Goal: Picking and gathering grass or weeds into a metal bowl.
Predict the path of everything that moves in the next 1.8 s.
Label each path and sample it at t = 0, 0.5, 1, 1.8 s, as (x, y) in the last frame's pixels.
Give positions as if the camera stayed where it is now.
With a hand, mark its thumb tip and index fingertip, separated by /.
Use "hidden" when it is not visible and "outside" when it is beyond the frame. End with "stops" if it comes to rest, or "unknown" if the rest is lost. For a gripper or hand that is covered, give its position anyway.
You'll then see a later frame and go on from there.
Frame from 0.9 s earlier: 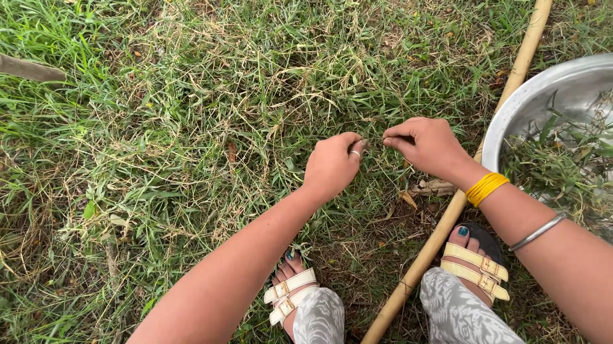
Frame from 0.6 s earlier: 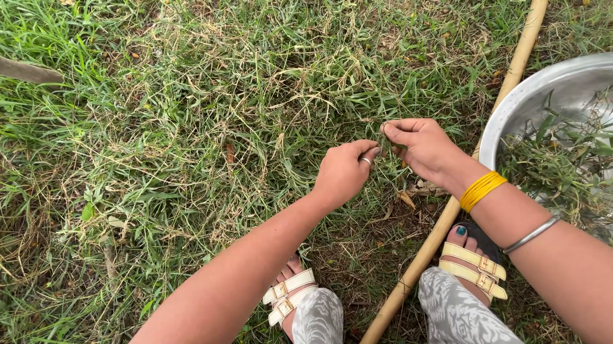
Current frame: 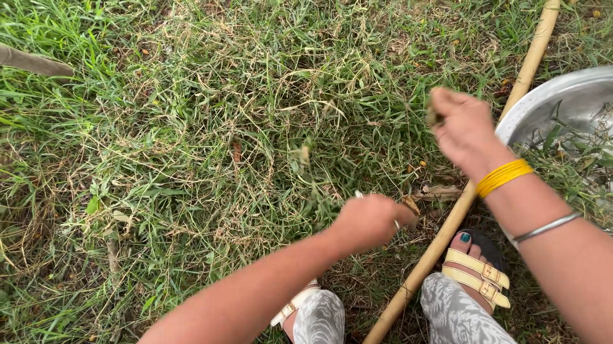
small green grass sprig: (433, 117) (396, 144) (376, 148) (374, 153)
left hand: (397, 220)/(412, 224) (377, 165)/(378, 161) (364, 150)/(364, 143) (367, 155)/(369, 152)
right hand: (434, 92)/(428, 93) (398, 134)/(393, 135) (387, 151)/(388, 147) (381, 154)/(380, 156)

